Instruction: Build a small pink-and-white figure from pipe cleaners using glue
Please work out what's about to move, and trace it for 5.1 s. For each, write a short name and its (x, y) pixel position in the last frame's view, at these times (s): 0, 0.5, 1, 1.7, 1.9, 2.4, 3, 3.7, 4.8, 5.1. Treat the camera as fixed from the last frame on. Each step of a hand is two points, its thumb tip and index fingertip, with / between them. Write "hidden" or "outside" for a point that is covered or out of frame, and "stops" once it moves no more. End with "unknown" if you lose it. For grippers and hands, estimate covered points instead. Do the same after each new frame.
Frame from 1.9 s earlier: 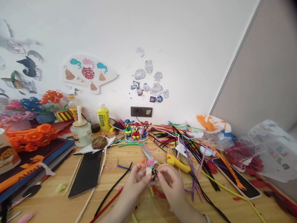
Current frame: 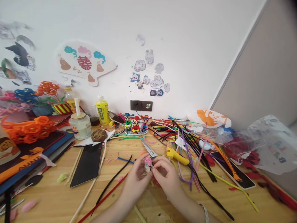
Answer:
left hand: (155, 170)/(149, 156) (154, 168)/(151, 156) (154, 169)/(151, 156) (152, 170)/(151, 156) (152, 170)/(151, 155) (152, 171)/(150, 156) (150, 170)/(150, 154) (151, 170)/(150, 155) (154, 167)/(152, 156) (150, 166)/(153, 159)
right hand: (155, 170)/(153, 172) (155, 169)/(155, 173) (155, 169)/(156, 174) (155, 170)/(158, 174) (155, 170)/(158, 174) (156, 169)/(158, 174) (155, 168)/(157, 173) (155, 170)/(158, 174) (159, 163)/(159, 170) (161, 158)/(158, 154)

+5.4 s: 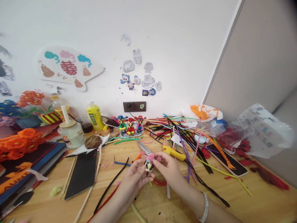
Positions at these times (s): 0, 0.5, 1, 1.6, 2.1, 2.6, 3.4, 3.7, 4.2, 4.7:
left hand: (148, 166)/(148, 162) (147, 164)/(144, 163) (146, 165)/(144, 163) (145, 166)/(145, 163) (145, 166)/(146, 164) (144, 165)/(144, 165) (142, 166)/(145, 174) (143, 165)/(142, 175) (143, 165)/(142, 174) (144, 165)/(144, 172)
right hand: (154, 161)/(152, 158) (153, 161)/(150, 156) (152, 162)/(150, 159) (152, 163)/(150, 161) (152, 164)/(150, 161) (152, 165)/(149, 160) (150, 167)/(147, 166) (150, 168)/(146, 166) (151, 166)/(148, 164) (151, 167)/(149, 165)

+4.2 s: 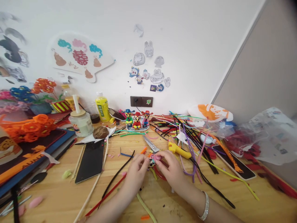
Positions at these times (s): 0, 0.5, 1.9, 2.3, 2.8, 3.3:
left hand: (150, 158)/(148, 167) (150, 158)/(150, 165) (151, 158)/(149, 166) (152, 157)/(149, 161) (158, 163)/(154, 164) (155, 160)/(153, 157)
right hand: (157, 160)/(155, 158) (157, 161)/(155, 159) (156, 161)/(154, 160) (157, 159)/(155, 158) (159, 155)/(156, 152) (160, 155)/(157, 149)

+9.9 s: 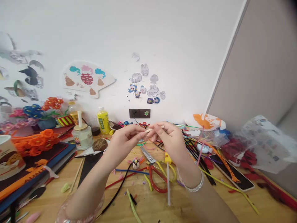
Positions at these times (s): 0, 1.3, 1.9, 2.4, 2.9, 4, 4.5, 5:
long cream pipe cleaner: (149, 131) (145, 131) (143, 130) (142, 131) (121, 181) (133, 173) (134, 174) (143, 175)
left hand: (145, 134)/(146, 135) (136, 134)/(141, 129) (140, 132)/(141, 134) (140, 133)/(143, 134) (145, 130)/(144, 139) (144, 129)/(143, 133) (142, 130)/(142, 133) (142, 132)/(143, 134)
right hand: (153, 125)/(149, 129) (149, 130)/(148, 139) (146, 128)/(144, 135) (143, 132)/(142, 135) (144, 135)/(143, 136) (144, 132)/(142, 133) (145, 132)/(142, 132) (145, 130)/(145, 133)

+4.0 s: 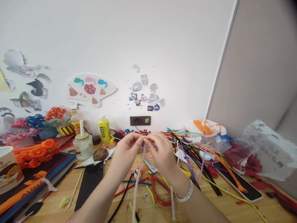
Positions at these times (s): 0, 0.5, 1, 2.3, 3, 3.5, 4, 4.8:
long cream pipe cleaner: (137, 183) (137, 184) (147, 185) (161, 191) (170, 190) (144, 184) (169, 184) (168, 190)
left hand: (147, 137)/(146, 141) (145, 138)/(145, 141) (145, 140)/(146, 142) (141, 138)/(142, 141) (143, 137)/(142, 147) (144, 140)/(143, 149) (145, 142)/(145, 151) (142, 140)/(141, 149)
right hand: (147, 140)/(144, 141) (147, 139)/(145, 140) (148, 138)/(147, 141) (147, 142)/(139, 137) (147, 141)/(143, 141) (148, 141)/(147, 144) (147, 140)/(148, 147) (146, 142)/(142, 142)

